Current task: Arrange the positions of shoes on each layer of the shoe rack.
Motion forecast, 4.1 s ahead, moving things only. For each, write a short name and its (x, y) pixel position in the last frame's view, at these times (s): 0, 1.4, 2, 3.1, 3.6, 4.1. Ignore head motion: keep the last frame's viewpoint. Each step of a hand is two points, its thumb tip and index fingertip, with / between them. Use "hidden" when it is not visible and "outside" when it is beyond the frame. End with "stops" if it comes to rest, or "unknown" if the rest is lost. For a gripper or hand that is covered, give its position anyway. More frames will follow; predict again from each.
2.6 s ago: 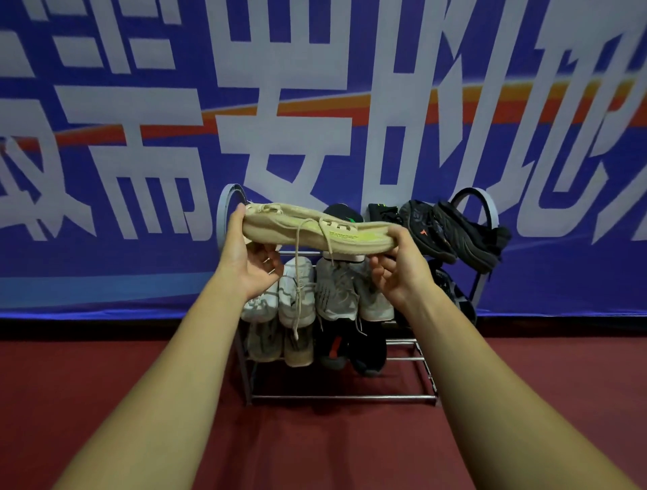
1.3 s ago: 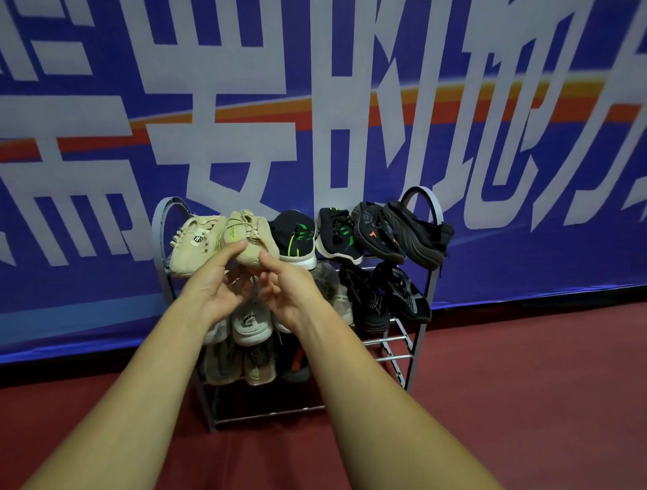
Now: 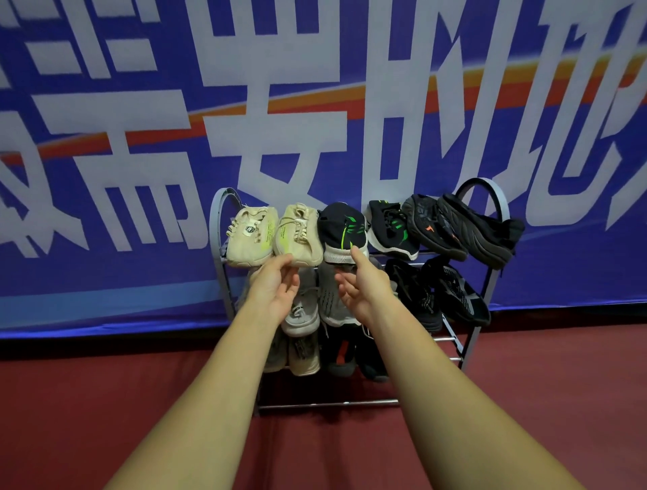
black sneaker with green stripes: (343, 232) (352, 232) (343, 239) (367, 234) (350, 226) (354, 230)
left hand: (297, 258)/(292, 255) (314, 211)/(325, 233) (295, 226)/(303, 237) (333, 262)/(332, 261) (342, 253)/(346, 254) (355, 251)/(352, 253)
right hand: (350, 249)/(349, 262) (398, 257)/(388, 262) (418, 247)/(404, 261) (359, 246)/(367, 234) (343, 250)/(356, 258) (361, 251)/(363, 258)

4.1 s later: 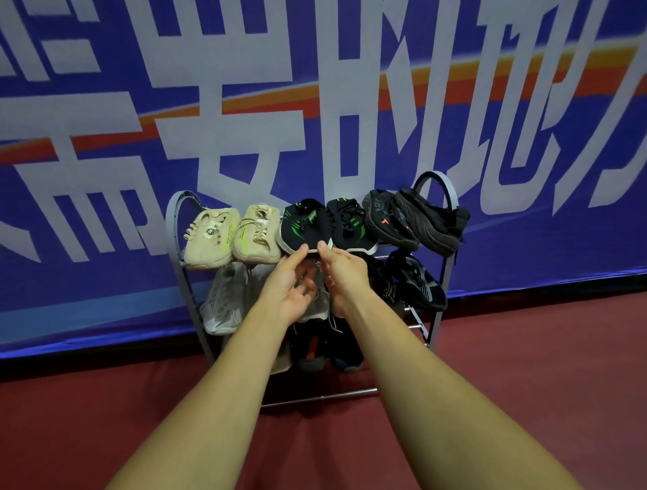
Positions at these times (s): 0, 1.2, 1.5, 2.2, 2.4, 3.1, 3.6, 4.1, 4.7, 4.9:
black sneaker with orange marks: (433, 220) (439, 220) (439, 221) (377, 235) (390, 232) (437, 210) (442, 209) (429, 218) stops
left hand: (311, 247)/(311, 249) (396, 259)/(389, 263) (399, 262)/(391, 266) (329, 224)/(329, 234) (329, 253)/(330, 255) (433, 227)/(430, 250) (442, 232)/(437, 238) (420, 248)/(420, 255) (320, 318)/(313, 319) (277, 340)/(269, 335)
right hand: (318, 247)/(321, 253) (444, 239)/(440, 256) (441, 237)/(439, 247) (462, 238)/(459, 253) (476, 213)/(469, 233) (449, 232)/(450, 235) (464, 225)/(464, 229) (448, 239)/(444, 243) (363, 321)/(376, 319) (314, 336)/(328, 325)

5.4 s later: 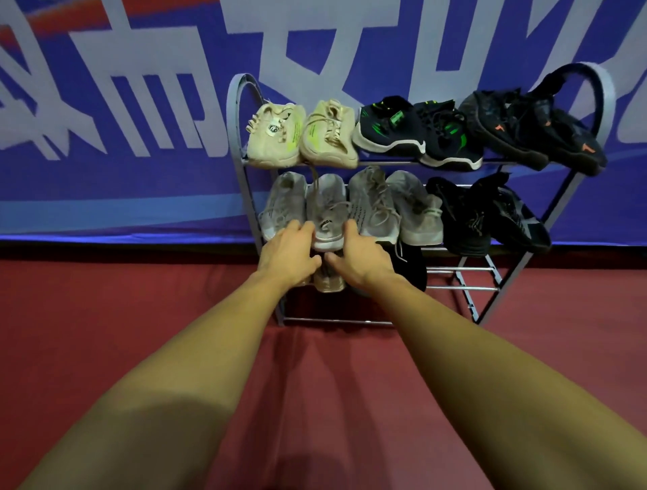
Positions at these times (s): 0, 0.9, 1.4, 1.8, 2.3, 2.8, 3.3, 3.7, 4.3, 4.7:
white sneaker: (329, 210) (335, 219) (335, 218) (340, 218) (362, 206) (353, 213) (344, 205) (328, 207) (352, 203) (352, 203)
left hand: (319, 255)/(311, 235) (331, 230)/(330, 230) (283, 238)/(310, 222) (283, 229)/(303, 218) (334, 206)/(323, 213) (334, 211)/(312, 200) (335, 220)/(335, 230) (324, 232)/(320, 235) (340, 234)/(337, 244) (407, 244)/(393, 244)
right hand: (328, 253)/(347, 233) (337, 242)/(338, 222) (363, 219)/(373, 222) (388, 207)/(384, 215) (369, 223)/(371, 217) (381, 222)/(381, 230) (353, 227)/(353, 230) (330, 233)/(332, 235) (362, 232)/(359, 234) (418, 236)/(422, 255)

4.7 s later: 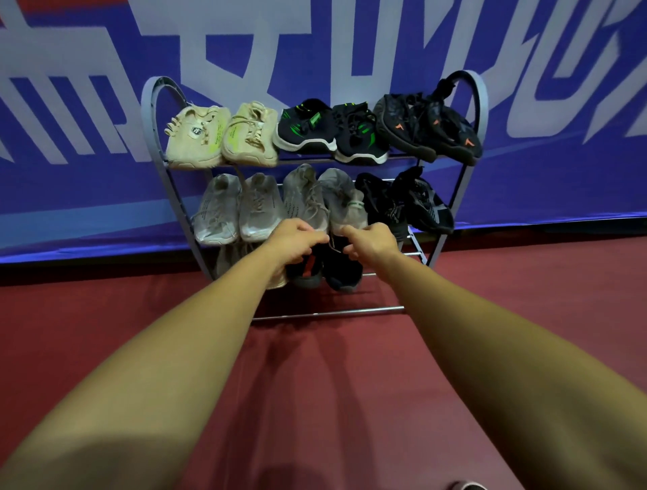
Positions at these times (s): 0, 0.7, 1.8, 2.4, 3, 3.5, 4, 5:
light gray sneaker with green heel tab: (344, 201) (344, 200) (334, 207) (340, 193) (340, 190) (344, 193) (345, 196) (351, 189)
left hand: (330, 235)/(319, 235) (329, 232)/(327, 221) (279, 191)/(284, 199) (288, 210)/(296, 207) (324, 202)/(333, 200) (337, 216)/(338, 217) (354, 214)/(336, 222) (369, 226)/(370, 221)
right hand: (340, 227)/(345, 243) (343, 216)/(348, 229) (397, 215)/(394, 232) (394, 191)/(392, 191) (346, 200)/(343, 206) (340, 218)/(343, 214) (353, 221)/(350, 230) (386, 223)/(388, 231)

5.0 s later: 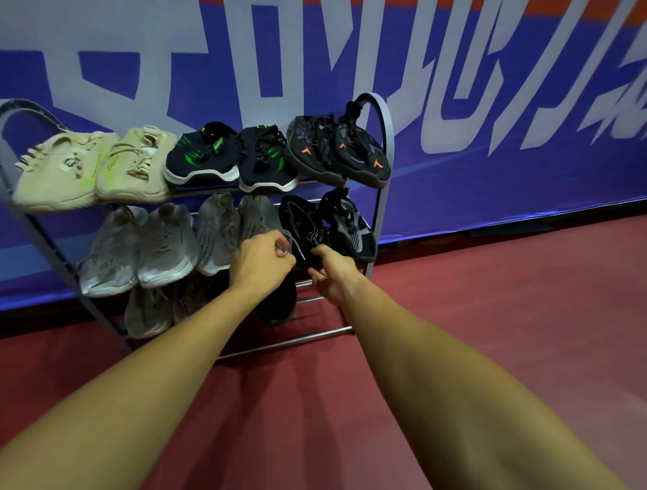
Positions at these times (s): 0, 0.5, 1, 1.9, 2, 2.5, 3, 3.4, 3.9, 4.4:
black sneaker with gray stripes: (303, 228) (318, 233) (317, 240) (277, 233) (280, 233) (287, 223) (305, 222) (305, 216) (302, 224) (300, 222)
left hand: (288, 256)/(289, 251) (286, 259)/(289, 252) (276, 233)/(279, 240) (224, 213)/(234, 221) (228, 220)/(235, 226) (249, 227)/(256, 229) (274, 230)/(274, 239) (296, 238)/(293, 234) (264, 254)/(265, 275) (281, 269)/(283, 265)
right hand: (309, 250)/(312, 258) (311, 243)/(314, 252) (321, 245)/(326, 252) (350, 222)/(355, 239) (350, 219)/(347, 234) (336, 225)/(334, 226) (322, 217)/(329, 226) (306, 223)/(317, 231) (329, 242)/(324, 236) (306, 243)/(317, 247)

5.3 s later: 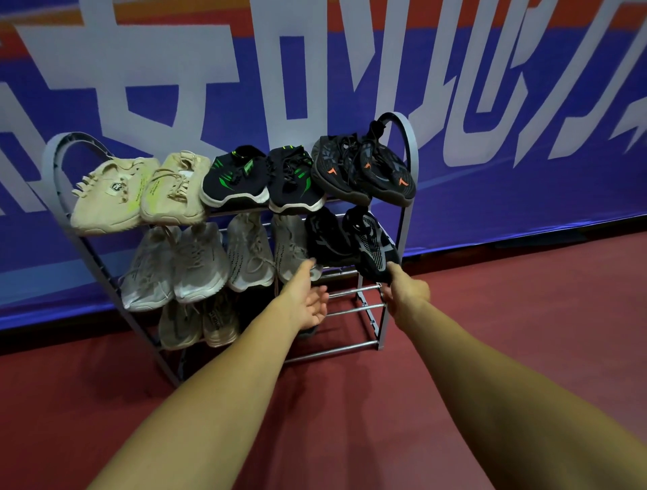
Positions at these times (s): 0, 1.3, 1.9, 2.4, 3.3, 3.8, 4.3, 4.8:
beige chunky sneaker with pastel panels: (219, 320) (219, 320) (219, 320) (219, 320) (221, 317) (218, 315) (215, 324) (235, 327)
left hand: (321, 261)/(329, 283) (336, 269)/(346, 277) (254, 302)/(258, 313) (207, 325)/(207, 333) (231, 348)/(215, 317) (226, 333)/(218, 325) (208, 356)/(194, 347) (178, 374)/(183, 366)
right hand: (387, 260)/(383, 280) (373, 246)/(371, 259) (297, 298)/(304, 306) (217, 325)/(229, 332) (223, 336)/(228, 339) (228, 330)/(231, 336) (229, 320)/(236, 327) (267, 295)/(265, 312)

